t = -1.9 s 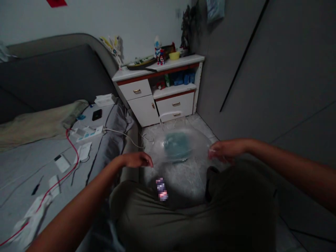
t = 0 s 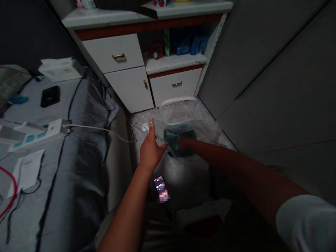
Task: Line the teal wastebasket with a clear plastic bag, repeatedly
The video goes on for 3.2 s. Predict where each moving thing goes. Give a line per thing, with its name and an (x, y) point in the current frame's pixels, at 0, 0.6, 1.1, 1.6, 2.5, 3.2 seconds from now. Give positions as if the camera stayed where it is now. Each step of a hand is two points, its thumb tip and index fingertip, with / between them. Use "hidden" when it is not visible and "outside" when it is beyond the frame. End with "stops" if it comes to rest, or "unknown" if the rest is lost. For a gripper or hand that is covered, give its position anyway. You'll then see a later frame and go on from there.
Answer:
left hand: (167, 143)/(150, 119) (158, 142)/(161, 140) (155, 140)/(154, 134) (164, 147)/(166, 144) (161, 157)/(163, 158) (161, 159)/(162, 160)

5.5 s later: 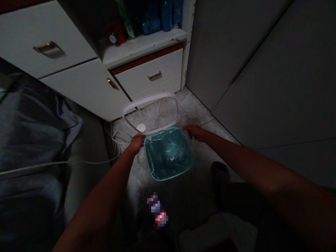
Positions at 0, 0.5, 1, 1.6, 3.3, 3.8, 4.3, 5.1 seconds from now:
white hinged wastebasket rim: (151, 114) (151, 114) (151, 114) (167, 147) (169, 153) stops

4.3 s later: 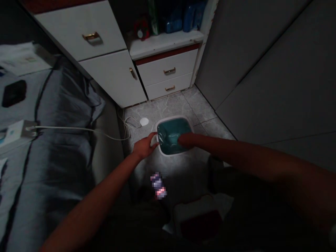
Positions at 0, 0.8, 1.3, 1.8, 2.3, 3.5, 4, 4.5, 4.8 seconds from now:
white hinged wastebasket rim: (175, 136) (175, 136) (175, 136) (175, 136) (175, 136) (167, 101) stops
left hand: (159, 143)/(157, 135) (160, 144)/(156, 130) (149, 123)/(123, 96) (150, 128)/(147, 127) (160, 160)/(159, 161) (155, 150)/(154, 141) unknown
right hand: (183, 147)/(184, 146) (197, 129)/(194, 120) (195, 117)/(204, 85) (192, 124)/(189, 118) (190, 157)/(189, 157) (185, 92)/(177, 90) (194, 112)/(190, 114) (200, 128)/(192, 127) (209, 130)/(200, 127)

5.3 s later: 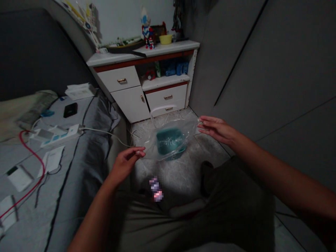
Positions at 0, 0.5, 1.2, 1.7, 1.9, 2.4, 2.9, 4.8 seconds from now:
clear plastic bag: (171, 140) (174, 151) (176, 164) (175, 164) (175, 163) (175, 161) (177, 166) (177, 166)
white hinged wastebasket rim: (164, 116) (164, 116) (164, 116) (164, 116) (164, 116) (164, 116) (166, 118) (169, 137)
left hand: (142, 152)/(144, 149) (128, 189)/(134, 166) (152, 158)/(154, 155) (150, 153)/(149, 151) (150, 149)/(149, 149) (151, 143)/(152, 140) (154, 144)/(155, 142) (132, 106)/(147, 127)
right hand: (202, 123)/(200, 118) (226, 118)/(225, 114) (195, 146)/(194, 142) (196, 143)/(194, 141) (199, 142)/(196, 140) (194, 136)/(192, 135) (179, 115)/(179, 107) (197, 94)/(190, 117)

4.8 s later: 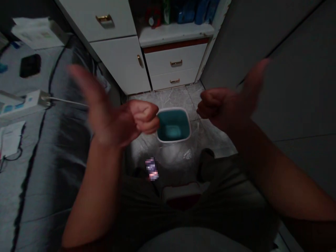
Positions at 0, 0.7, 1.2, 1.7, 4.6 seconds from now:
clear plastic bag: (177, 153) (177, 153) (177, 153) (177, 153) (181, 134)
white hinged wastebasket rim: (173, 125) (173, 125) (173, 126) (174, 120) (170, 91)
left hand: (99, 64)/(137, 112) (151, 114)/(151, 121) (151, 135)/(150, 134) (148, 136)/(148, 136) (141, 144)/(136, 130)
right hand: (257, 49)/(219, 101) (178, 124)/(187, 129) (179, 147)/(180, 148) (177, 133)/(178, 137) (223, 143)/(227, 141)

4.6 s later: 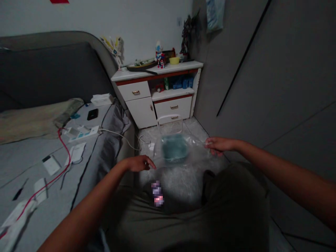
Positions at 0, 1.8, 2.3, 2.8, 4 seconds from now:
left hand: (154, 150)/(151, 145) (156, 148)/(158, 143) (155, 148)/(156, 144) (161, 151)/(163, 150) (159, 163)/(162, 163)

